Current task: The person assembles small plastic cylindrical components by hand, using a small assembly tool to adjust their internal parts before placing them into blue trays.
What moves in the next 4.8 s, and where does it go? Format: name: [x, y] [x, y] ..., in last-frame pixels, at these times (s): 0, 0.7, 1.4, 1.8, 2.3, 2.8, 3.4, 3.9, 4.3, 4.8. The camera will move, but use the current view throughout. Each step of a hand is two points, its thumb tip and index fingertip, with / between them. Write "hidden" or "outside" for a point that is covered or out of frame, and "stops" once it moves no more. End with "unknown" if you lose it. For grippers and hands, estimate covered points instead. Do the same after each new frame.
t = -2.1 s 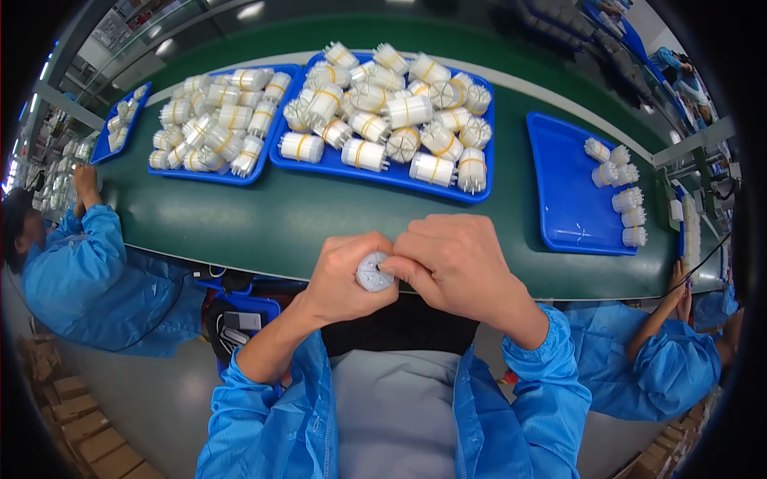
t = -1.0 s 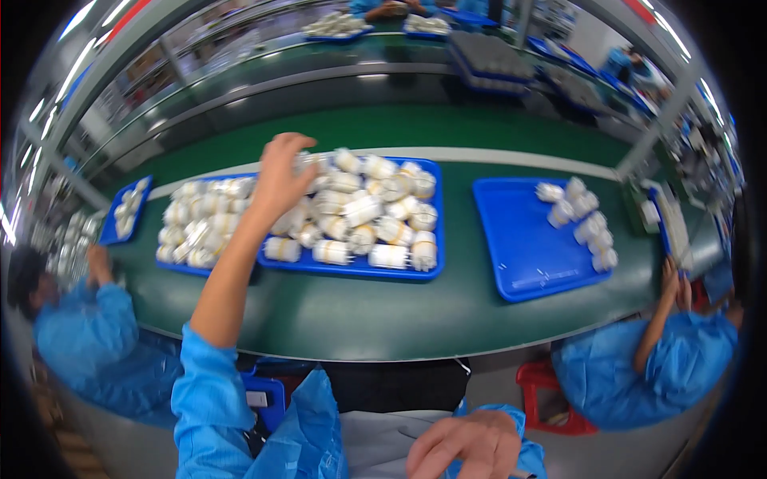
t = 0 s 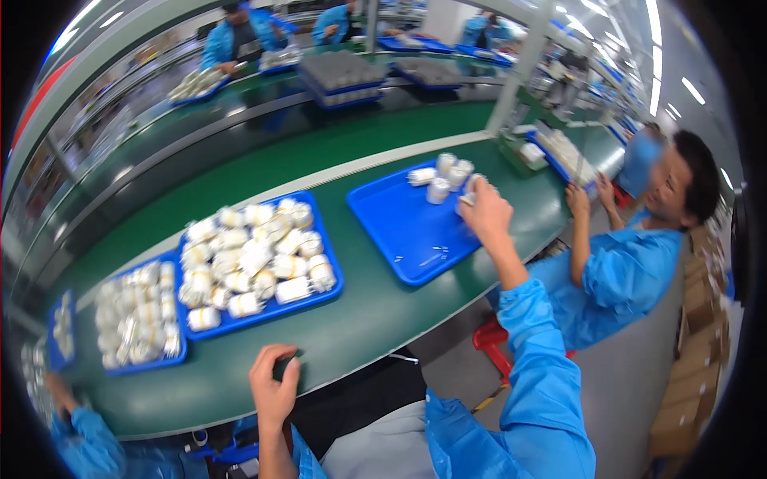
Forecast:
white plastic bundle with yellow band: [469, 201] [291, 362] [312, 352] [318, 352] [341, 366] [344, 364] [338, 367] stops
small metal assembly tool: [469, 198] [438, 249] [388, 326] [394, 324] [387, 342] [386, 341] [392, 345] [385, 341] [398, 336] [378, 345]
left hand: [293, 362]/[291, 352] [317, 365]/[299, 333] [327, 359]/[320, 339] [327, 355]/[323, 328] [362, 373]/[354, 348] [367, 368]/[351, 347] [359, 379]/[356, 356] [363, 374]/[355, 355] [350, 365]/[345, 335] [359, 373]/[349, 350]
right hand: [466, 199]/[476, 184] [323, 348]/[320, 345] [395, 292]/[400, 326] [407, 286]/[406, 321] [420, 306]/[405, 348] [402, 309]/[396, 350] [426, 306]/[410, 349] [401, 311]/[395, 352] [431, 297]/[414, 341] [393, 313]/[385, 352]

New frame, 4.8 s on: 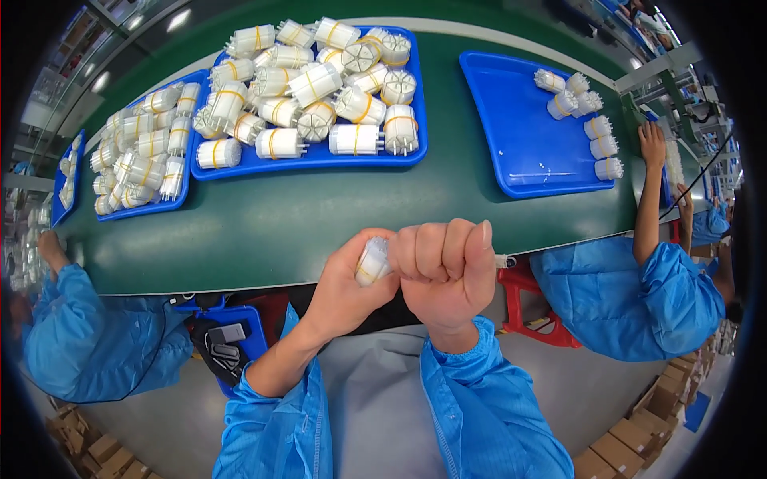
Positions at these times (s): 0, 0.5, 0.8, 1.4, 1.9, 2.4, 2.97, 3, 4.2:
white plastic bundle with yellow band: [374, 260] [365, 255] [356, 248] [269, 220] [253, 110] [253, 47] [228, 73] stops
white plastic bundle with yellow band: hidden hidden hidden hidden hidden [597, 149] [570, 147] [558, 147] [376, 259]
small metal assembly tool: [453, 259] [461, 237] [449, 228] [447, 230] [445, 232] [465, 220] hidden hidden [455, 271]
left hand: [400, 276]/[397, 241] [364, 254]/[387, 212] [374, 269]/[375, 210] [299, 231]/[251, 182] [267, 119]/[244, 76] [270, 49]/[271, 26] [301, 233]/[296, 212] [318, 243]/[311, 216] [408, 269]/[390, 241]
right hand: [494, 226]/[456, 272] [506, 199]/[479, 245] [477, 193]/[458, 233] unknown

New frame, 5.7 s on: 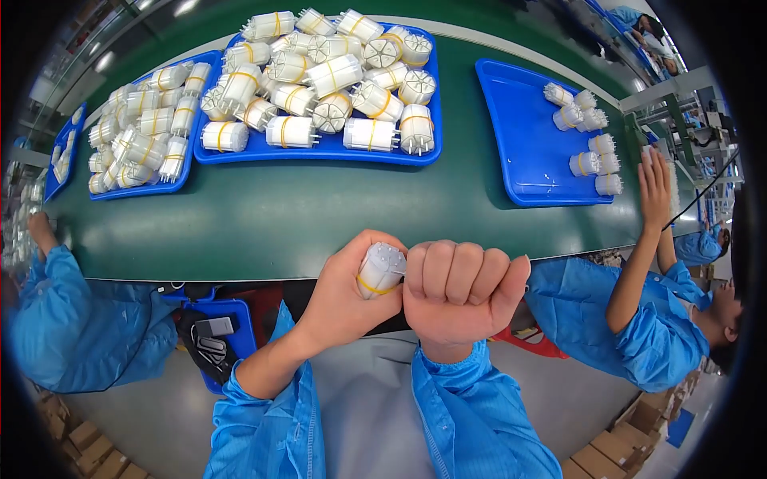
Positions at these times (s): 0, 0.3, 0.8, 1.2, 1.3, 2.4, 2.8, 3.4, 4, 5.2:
white plastic bundle with yellow band: [380, 271] [380, 268] [373, 266] [379, 257] [369, 254] [278, 232] [275, 243] [275, 216] [223, 64] [274, 39]
white plastic bundle with yellow band: [585, 164] [585, 164] [585, 164] [585, 164] [585, 164] [585, 164] [585, 164] [585, 164] [585, 164] [550, 159]
small metal assembly tool: [465, 275] [459, 281] [454, 270] [458, 254] [459, 262] [442, 241] [445, 240] [447, 239] [449, 238] hidden
left hand: [410, 289]/[402, 254] [401, 281]/[395, 244] [399, 278]/[385, 238] [395, 269]/[389, 233] [391, 272]/[384, 234] [319, 249]/[303, 196] [313, 244]/[297, 195] [312, 229]/[296, 175] [246, 76]/[231, 45] [356, 225]/[356, 180]
right hand: [527, 258]/[476, 299] [507, 260]/[463, 302] [512, 244]/[466, 288] [499, 221]/[466, 272] [513, 228]/[478, 278] [455, 211]/[447, 246] [453, 213]/[444, 247] unknown

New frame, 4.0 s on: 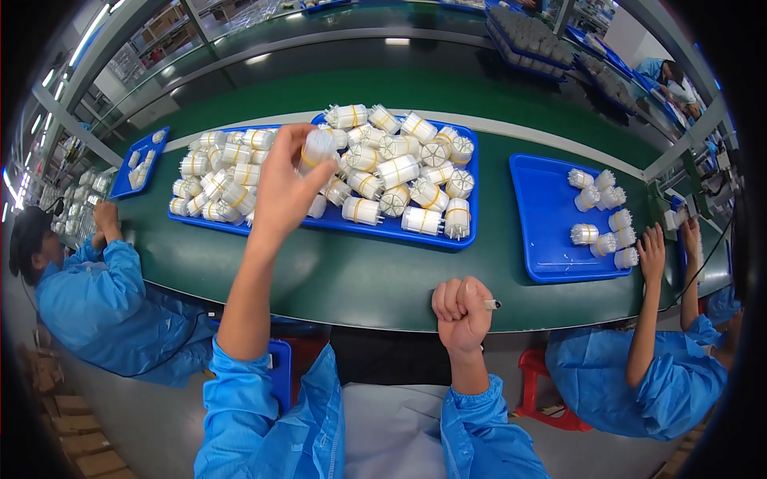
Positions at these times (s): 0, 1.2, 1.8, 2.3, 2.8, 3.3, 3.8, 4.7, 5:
white plastic bundle with yellow band: [318, 151] [347, 134] stops
white plastic bundle with yellow band: [584, 235] [551, 239] [448, 298] [440, 301] [437, 311] [436, 313] [428, 305] stops
small metal assembly tool: [475, 304] hidden [481, 316] [506, 315] [499, 326] [496, 330] [498, 319] [483, 299] [486, 300]
left hand: [332, 162]/[321, 133] [404, 286]/[407, 253] [438, 309]/[447, 271] [432, 305]/[440, 282] [442, 332]/[443, 292] [441, 332]/[442, 298] [437, 328]/[441, 293] [419, 310]/[436, 286] [422, 306]/[437, 281]
right hand: [473, 283]/[467, 310] [530, 257]/[544, 223] [435, 321]/[451, 278] [543, 296]/[510, 327] [549, 308]/[509, 342] [548, 324]/[500, 351] [547, 296]/[505, 332] [515, 272]/[491, 304] [512, 273]/[489, 305]

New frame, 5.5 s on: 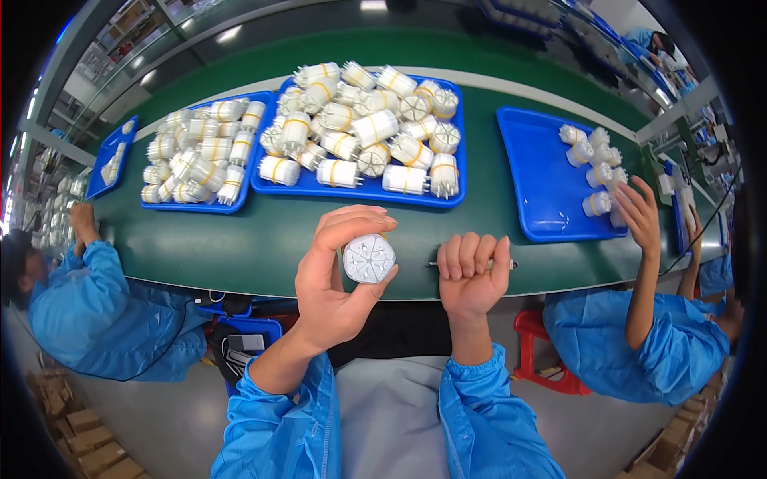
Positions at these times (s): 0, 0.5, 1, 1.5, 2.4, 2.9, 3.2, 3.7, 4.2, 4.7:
white plastic bundle with yellow band: [368, 259] [362, 242] [365, 262] [372, 282] [332, 113] [336, 78] [333, 88] [346, 84] [358, 80] [358, 80]
white plastic bundle with yellow band: [597, 204] [597, 204] [597, 204] [597, 204] [597, 204] [597, 204] [596, 203] [498, 245] [432, 255] [432, 261]
small metal assembly tool: [473, 265] [472, 262] [432, 262] [390, 279] [453, 236] [543, 246] [597, 206] [516, 268] [508, 270] [505, 270]
left hand: [390, 269]/[378, 225] [381, 260]/[371, 214] [392, 267]/[383, 239] [394, 280]/[385, 264] [352, 125]/[339, 87] [348, 79]/[340, 65] [342, 94]/[336, 71] [460, 274]/[454, 210] [439, 265]/[443, 230] [428, 269]/[433, 235]
right hand: [507, 235]/[482, 270] [504, 233]/[482, 268] [431, 265]/[431, 264] [394, 279]/[415, 283] [457, 234]/[437, 259] [528, 236]/[525, 239] [590, 202]/[605, 192] [519, 239]/[493, 231] [507, 241]/[483, 262] unknown

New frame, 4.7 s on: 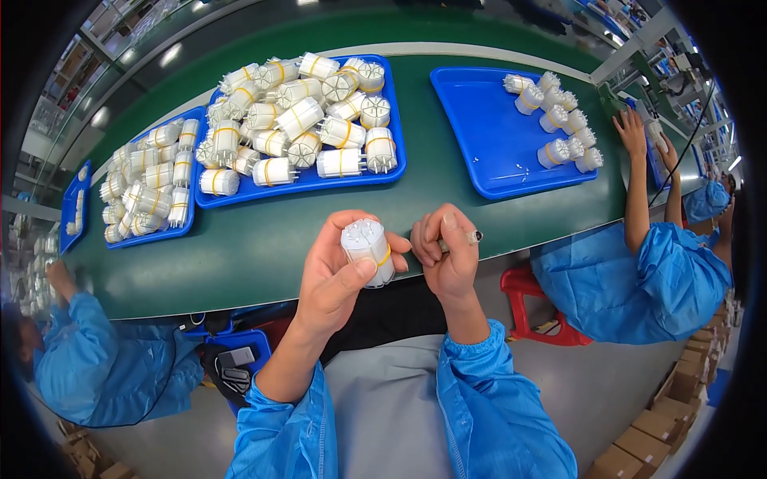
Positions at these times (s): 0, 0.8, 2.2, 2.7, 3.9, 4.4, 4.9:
white plastic bundle with yellow band: [367, 250] [365, 264] [357, 256] [342, 244] [366, 274] [340, 261] [288, 262]
small metal assembly tool: [464, 241] [458, 242] [461, 242] [460, 243] [443, 267] [453, 264] [425, 245]
left hand: [369, 258]/[375, 219] [359, 287]/[367, 229] [353, 265]/[366, 231] [336, 247]/[354, 214] [392, 287]/[382, 247] [369, 280]/[357, 232] [328, 272]/[308, 229]

